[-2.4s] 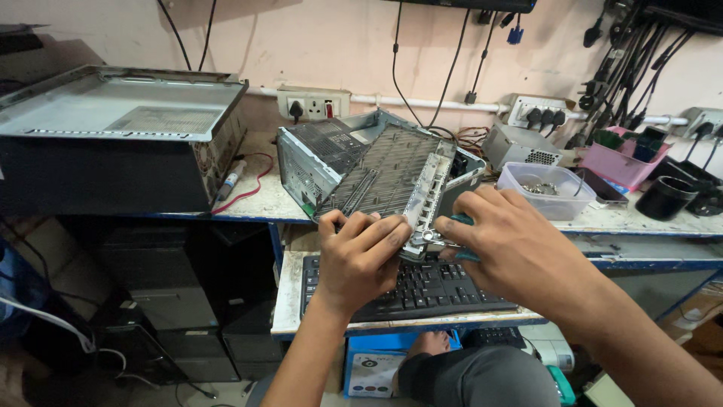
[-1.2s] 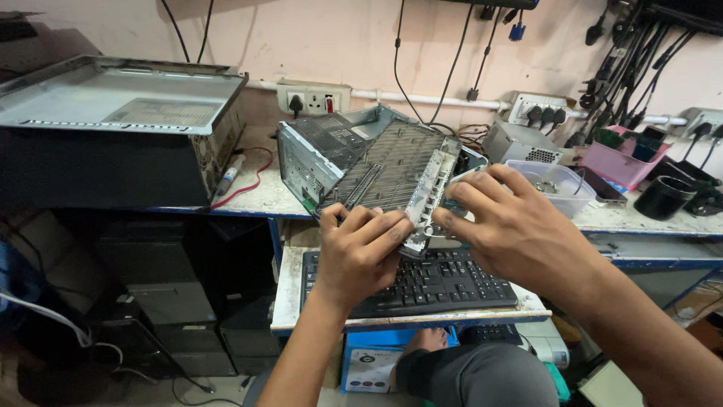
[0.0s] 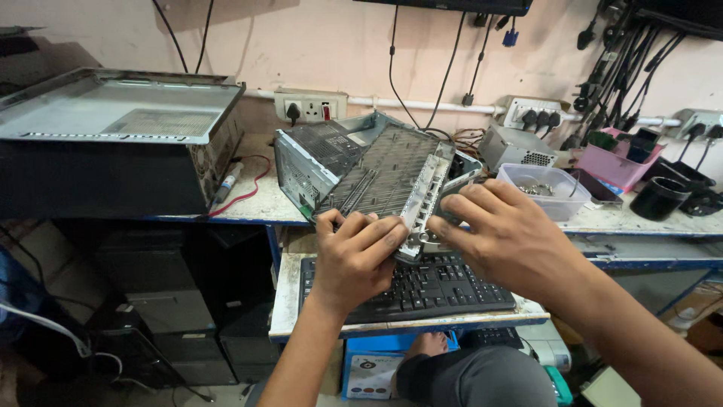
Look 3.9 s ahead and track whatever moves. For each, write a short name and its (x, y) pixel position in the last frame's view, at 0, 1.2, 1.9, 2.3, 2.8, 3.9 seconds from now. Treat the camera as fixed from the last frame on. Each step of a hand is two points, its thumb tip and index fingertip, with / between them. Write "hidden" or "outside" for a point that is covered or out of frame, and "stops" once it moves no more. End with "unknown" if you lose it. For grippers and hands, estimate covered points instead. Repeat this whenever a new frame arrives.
teal-handled cutting pliers: (438, 241) (433, 244) (438, 250) (439, 253) (440, 254) (464, 244)
right hand: (453, 246)/(432, 220) (463, 252)/(428, 220) (442, 268)/(426, 225) (437, 272)/(429, 228) (439, 270)/(431, 230) (459, 253)/(467, 229)

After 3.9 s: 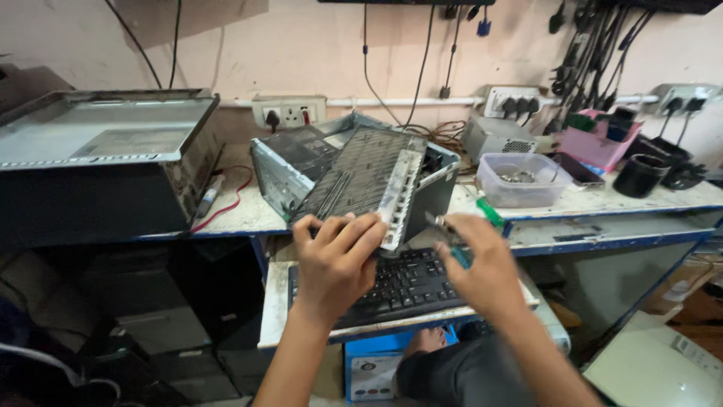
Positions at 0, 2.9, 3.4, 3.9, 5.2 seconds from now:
teal-handled cutting pliers: (451, 237) (415, 278) stops
black smartphone: (578, 170) (590, 135) (575, 146) (574, 150) hidden
right hand: (437, 249)/(444, 223) (569, 156)/(611, 137) (560, 163)/(606, 145) (563, 168)/(601, 151) (489, 151)/(492, 136)

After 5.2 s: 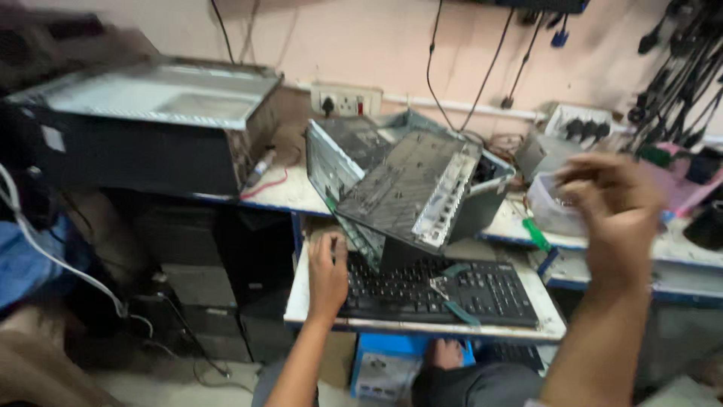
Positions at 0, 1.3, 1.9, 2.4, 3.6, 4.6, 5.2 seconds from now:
black ribbed computer front panel: (409, 188) (289, 284) (286, 304) (308, 293) (333, 292) (330, 296) (331, 300)
open metal computer chassis: (395, 175) (395, 175) (395, 175) (419, 218) (415, 222) stops
left hand: (344, 242)/(343, 243) (295, 275)/(311, 254) (227, 307)/(295, 262) (256, 287)/(316, 255) (289, 285)/(329, 260) (285, 291)/(333, 269) (287, 292)/(334, 271)
right hand: (567, 186)/(571, 174) (341, 263)/(331, 242) (381, 244)/(398, 232) (409, 241)/(422, 249) (423, 255)/(439, 262) stops

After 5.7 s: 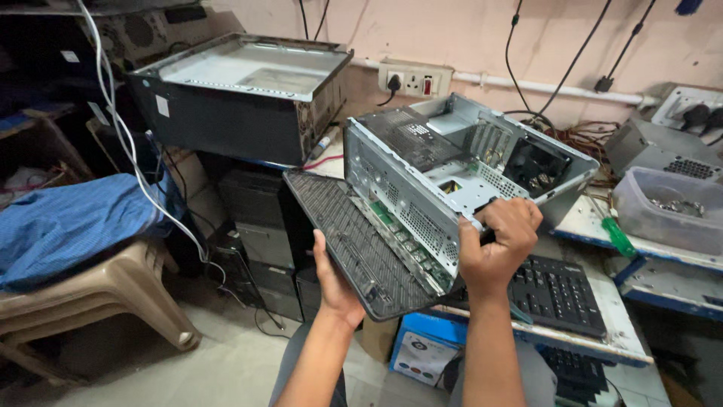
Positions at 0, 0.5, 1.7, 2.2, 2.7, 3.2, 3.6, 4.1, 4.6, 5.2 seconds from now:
black ribbed computer front panel: (361, 244) (364, 243) (393, 213) (397, 206) (400, 210) (390, 209) (402, 213) (406, 224) (407, 222) (411, 219)
left hand: (315, 232)/(363, 215) (318, 233)/(368, 215) (392, 170)/(421, 195) (392, 198)/(388, 210) (366, 194)/(388, 199) (352, 172)/(368, 176) (342, 123)/(371, 142) (341, 190)/(349, 182) (343, 194)/(345, 180) (341, 194)/(334, 151)
right hand: (462, 221)/(481, 231) (462, 224)/(480, 234) (425, 248)/(477, 235) (426, 243)/(481, 236) (434, 240)/(486, 239) (427, 240)/(475, 239) (437, 242)/(481, 244) (470, 244)/(511, 247) stops

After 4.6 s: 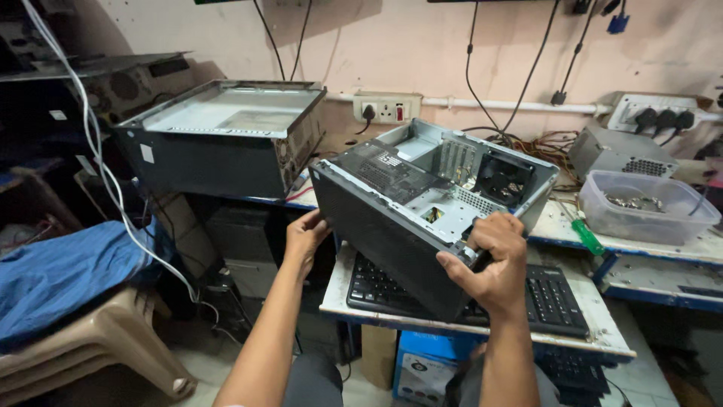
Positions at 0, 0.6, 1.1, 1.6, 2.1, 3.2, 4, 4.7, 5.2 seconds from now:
black ribbed computer front panel: (387, 241) (389, 238) (393, 241) (395, 240) (385, 239) (431, 227) (433, 224) (432, 222) (428, 222)
open metal computer chassis: (436, 194) (438, 190) (440, 194) (441, 187) (443, 192) (435, 174) (443, 171) stops
left hand: (326, 220)/(327, 206) (323, 220)/(312, 179) (342, 233)/(347, 180) (335, 231)/(347, 184) (341, 231)/(337, 198) (349, 241)/(334, 219) (352, 199)/(354, 165) (359, 211)/(340, 194) (348, 229)/(349, 227)
right hand: (439, 258)/(479, 257) (441, 256)/(479, 255) (442, 256)/(479, 255) (440, 261)/(478, 256) (433, 269)/(471, 255) (536, 209)/(531, 187) (500, 224)/(522, 199) (499, 286)/(517, 249) (514, 280)/(518, 265)

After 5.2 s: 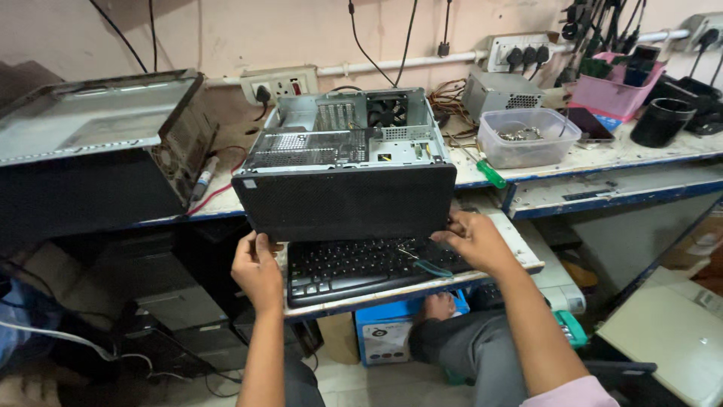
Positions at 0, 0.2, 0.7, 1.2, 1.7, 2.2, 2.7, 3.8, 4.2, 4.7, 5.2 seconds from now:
open metal computer chassis: (345, 145) (345, 143) (345, 145) (343, 146) (344, 145) (345, 144) (346, 146) (344, 148) (343, 149) (348, 170) (347, 166)
left hand: (262, 233)/(264, 230) (262, 233)/(265, 229) (262, 233)/(264, 231) (262, 233)/(265, 231) (262, 233)/(265, 231) (263, 233)/(266, 232) (264, 234)/(267, 232) (265, 236)/(266, 235) (267, 236)/(262, 231) (274, 240)/(260, 231) (279, 239)/(262, 229)
right hand: (437, 239)/(438, 223) (431, 237)/(437, 218) (432, 235)/(434, 227) (430, 236)/(435, 225) (432, 236)/(440, 236) (434, 236)/(444, 238) (433, 234)/(435, 236) (433, 235)/(443, 234) (432, 234)/(445, 227) (433, 175)/(442, 170) (465, 156)/(440, 165)

